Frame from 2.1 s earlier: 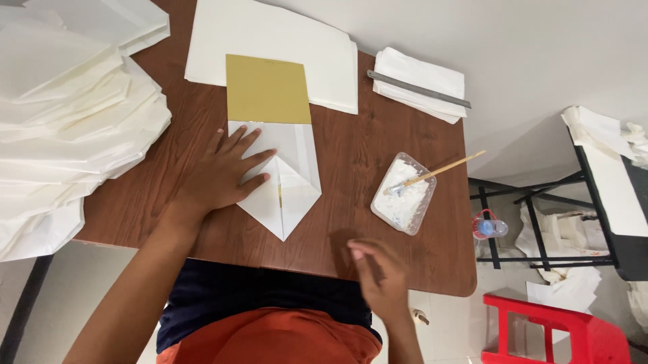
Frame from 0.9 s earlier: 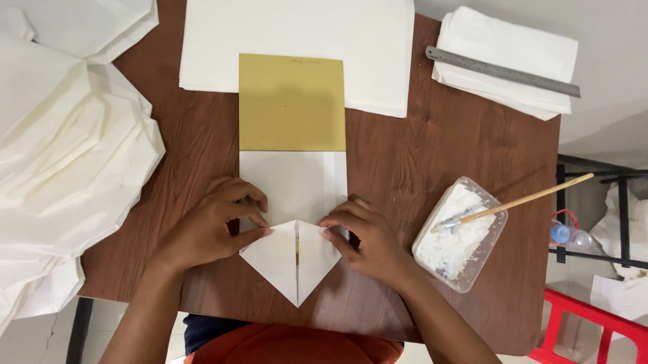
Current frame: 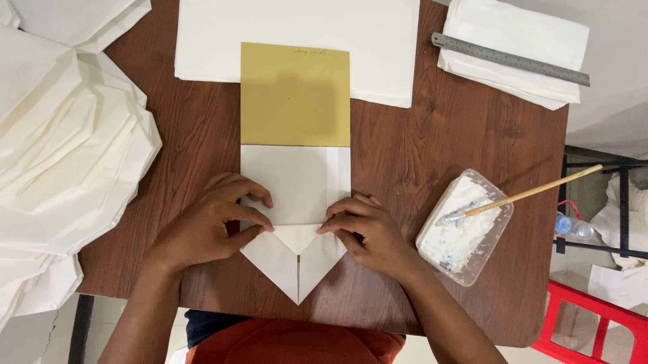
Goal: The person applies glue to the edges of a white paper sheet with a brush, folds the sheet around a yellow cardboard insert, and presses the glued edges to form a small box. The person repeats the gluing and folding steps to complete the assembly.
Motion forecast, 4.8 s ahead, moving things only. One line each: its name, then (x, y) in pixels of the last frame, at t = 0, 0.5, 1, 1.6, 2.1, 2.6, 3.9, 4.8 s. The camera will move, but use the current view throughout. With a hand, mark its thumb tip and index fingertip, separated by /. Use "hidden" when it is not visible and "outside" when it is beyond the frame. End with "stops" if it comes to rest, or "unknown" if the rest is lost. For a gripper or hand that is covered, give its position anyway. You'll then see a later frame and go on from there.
left hand: (263, 228)/(268, 231) (275, 228)/(268, 229) (264, 226)/(263, 227) (264, 228)/(266, 227) (273, 228)/(262, 234) (277, 235)/(267, 234) (269, 236)/(272, 223) (271, 231)/(293, 216)
right hand: (331, 223)/(322, 231) (320, 230)/(323, 235) (323, 230)/(327, 226) (328, 223)/(325, 222) (332, 227)/(330, 237) (297, 230)/(326, 223) (314, 238)/(323, 225) (335, 224)/(336, 224)

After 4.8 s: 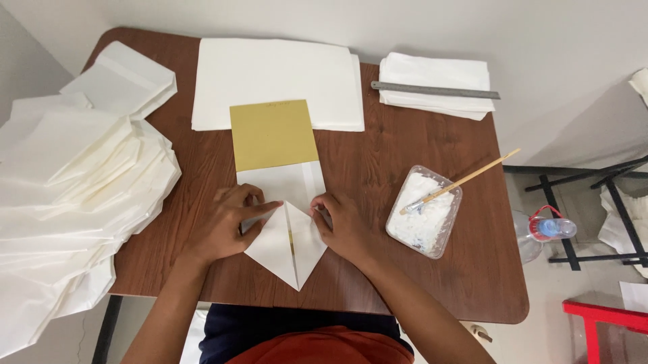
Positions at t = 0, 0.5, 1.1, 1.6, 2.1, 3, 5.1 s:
white folded paper sleeve with yellow cardboard insert: (285, 210) (281, 214) (278, 210) (283, 213) (300, 198) stops
wooden-handled glue brush: (460, 182) (460, 182) (460, 182) (462, 183) (536, 239) (522, 249) (515, 194)
left hand: (263, 220)/(278, 206) (280, 208)/(280, 212) (282, 201)/(248, 175) (290, 203)/(253, 170) (359, 223)/(356, 176) (417, 232)/(402, 215) unknown
right hand: (313, 212)/(313, 211) (311, 222)/(313, 221) (367, 229)/(367, 225) (481, 170)/(469, 183) (515, 213)/(512, 215) (503, 210)/(496, 235) (528, 184)/(507, 192)

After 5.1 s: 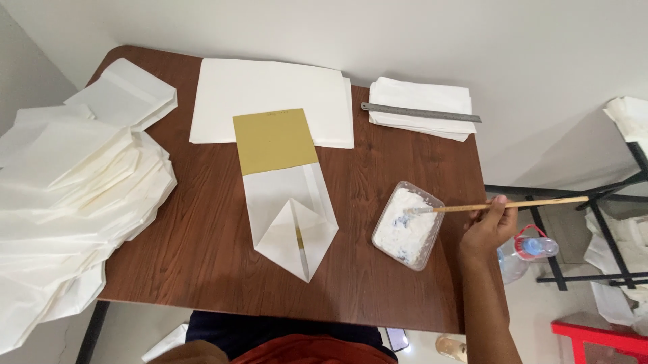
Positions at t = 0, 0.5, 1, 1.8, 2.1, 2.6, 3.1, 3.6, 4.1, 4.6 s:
wooden-handled glue brush: (494, 206) (497, 219) (429, 175) (394, 193) (334, 203) (311, 212) (318, 218) (354, 192) (309, 215) (347, 200)
right hand: (505, 197)/(487, 204) (510, 214)/(497, 214) (436, 165)/(426, 174) (390, 202)/(382, 203) (352, 227)/(354, 225) (325, 243)/(326, 237) (328, 242)/(331, 240) (350, 205)/(348, 211) (315, 245)/(323, 242) (346, 211)/(342, 213)

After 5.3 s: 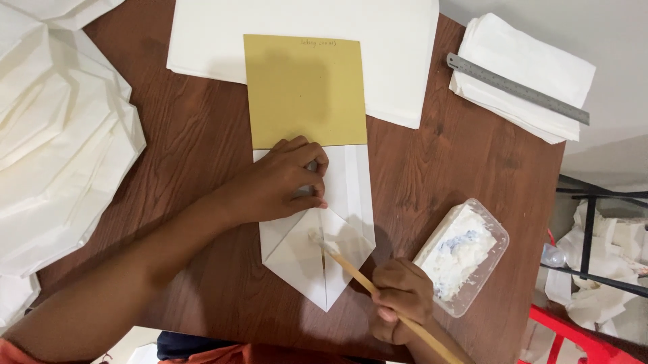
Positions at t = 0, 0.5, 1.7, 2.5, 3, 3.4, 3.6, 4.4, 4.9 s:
wooden-handled glue brush: (390, 302) (416, 288) (457, 260) (466, 261) (478, 263) (553, 235) (520, 233) (494, 227) (497, 234)
left hand: (325, 207)/(316, 203) (330, 205)/(315, 203) (331, 208)/(316, 207) (327, 203)/(315, 205) (325, 200)/(312, 205) (325, 205)/(305, 209) (320, 229)/(301, 228) (293, 250)/(282, 243) (286, 238)/(279, 234)
right hand: (388, 305)/(378, 300) (422, 295)/(403, 277) (437, 248)/(421, 244) (437, 251)/(418, 243) (451, 247)/(435, 245) (558, 224)/(571, 225) (528, 223)/(542, 221) (573, 219)/(572, 252) (358, 252)/(362, 233)

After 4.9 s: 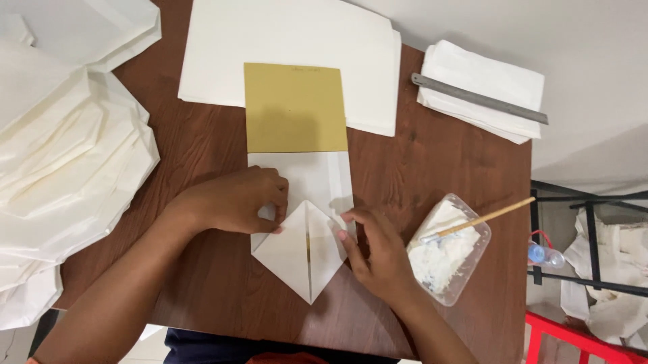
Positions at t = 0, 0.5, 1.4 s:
left hand: (279, 231)/(272, 228) (271, 222)/(267, 228) (260, 220)/(267, 235)
right hand: (342, 234)/(345, 218) (323, 227)/(320, 225) (298, 244)/(292, 241)

